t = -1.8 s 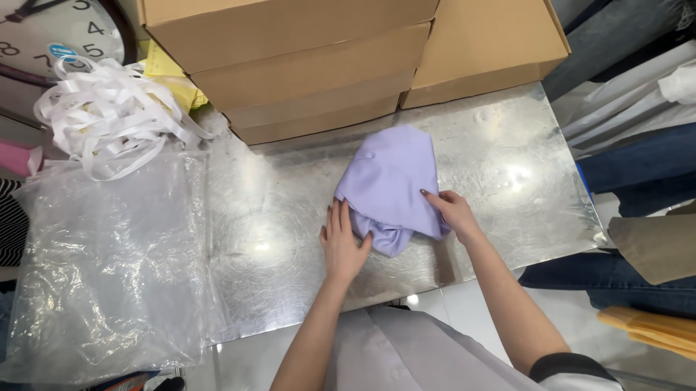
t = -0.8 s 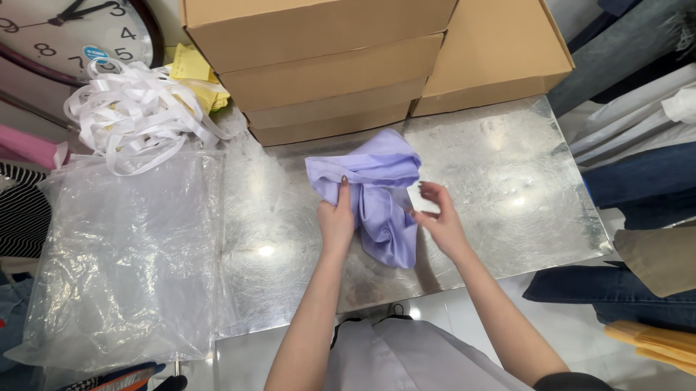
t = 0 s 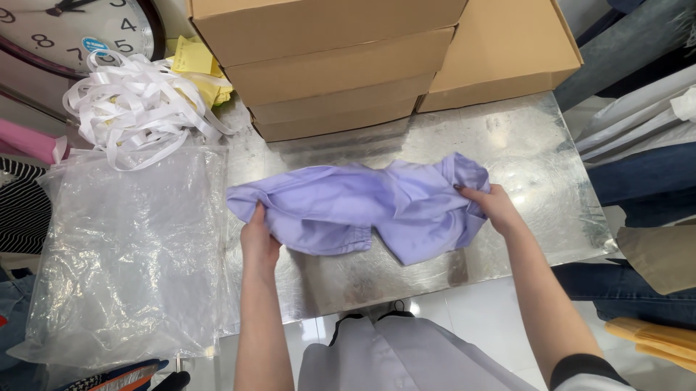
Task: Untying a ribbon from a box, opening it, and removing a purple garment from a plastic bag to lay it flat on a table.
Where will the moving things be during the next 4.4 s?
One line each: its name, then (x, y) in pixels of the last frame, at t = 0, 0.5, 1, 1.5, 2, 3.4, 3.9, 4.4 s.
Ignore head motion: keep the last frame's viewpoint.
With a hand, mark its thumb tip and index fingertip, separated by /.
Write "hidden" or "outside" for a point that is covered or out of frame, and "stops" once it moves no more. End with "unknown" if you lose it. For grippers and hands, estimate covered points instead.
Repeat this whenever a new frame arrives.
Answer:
lavender shorts: (364, 204) (368, 201) (368, 187) (372, 196) (374, 214) (368, 214) (373, 211) (374, 214)
left hand: (258, 200)/(265, 211) (247, 190)/(243, 198) (295, 245)/(274, 256) (289, 241)/(285, 237) (286, 267)/(271, 267) (330, 234)/(313, 212) (324, 214)/(306, 195) (325, 216)/(307, 196)
right hand: (457, 191)/(461, 192) (478, 151)/(482, 149) (458, 209)/(474, 216) (461, 199)/(465, 194) (476, 229)/(500, 214) (365, 206)/(365, 179) (438, 182)/(452, 163) (455, 209)/(470, 187)

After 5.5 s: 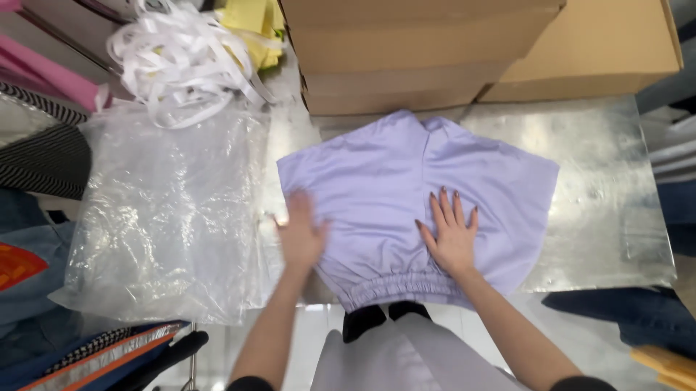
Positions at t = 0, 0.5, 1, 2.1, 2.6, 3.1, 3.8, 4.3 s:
left hand: (328, 220)/(305, 194) (358, 193)/(344, 166) (415, 176)/(416, 148) (387, 198)/(372, 173) (384, 192)/(369, 167) (383, 193)/(367, 169) (383, 267)/(371, 234) (374, 277)/(363, 244)
right hand: (419, 225)/(430, 196) (419, 223)/(431, 195) (418, 222)/(430, 194) (426, 178)/(437, 151) (423, 258)/(428, 227) (433, 266)/(437, 233) (456, 242)/(464, 212) (445, 264)/(447, 232)

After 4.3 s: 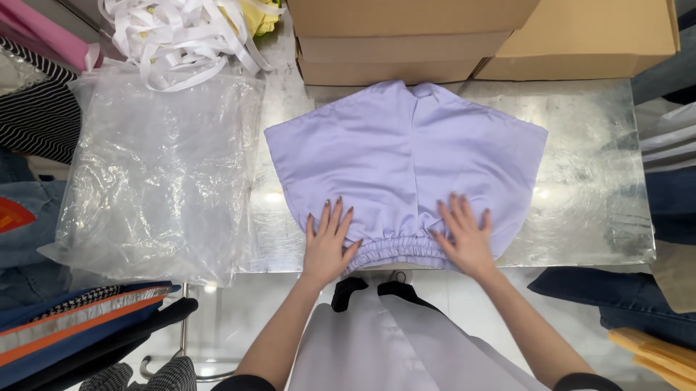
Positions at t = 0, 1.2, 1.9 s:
lavender shorts: (408, 174) (406, 188) (396, 237)
left hand: (362, 241)/(353, 209) (339, 259)/(339, 245) (331, 313)/(338, 309)
right hand: (432, 232)/(436, 201) (456, 273)/(454, 251) (479, 286)/(471, 278)

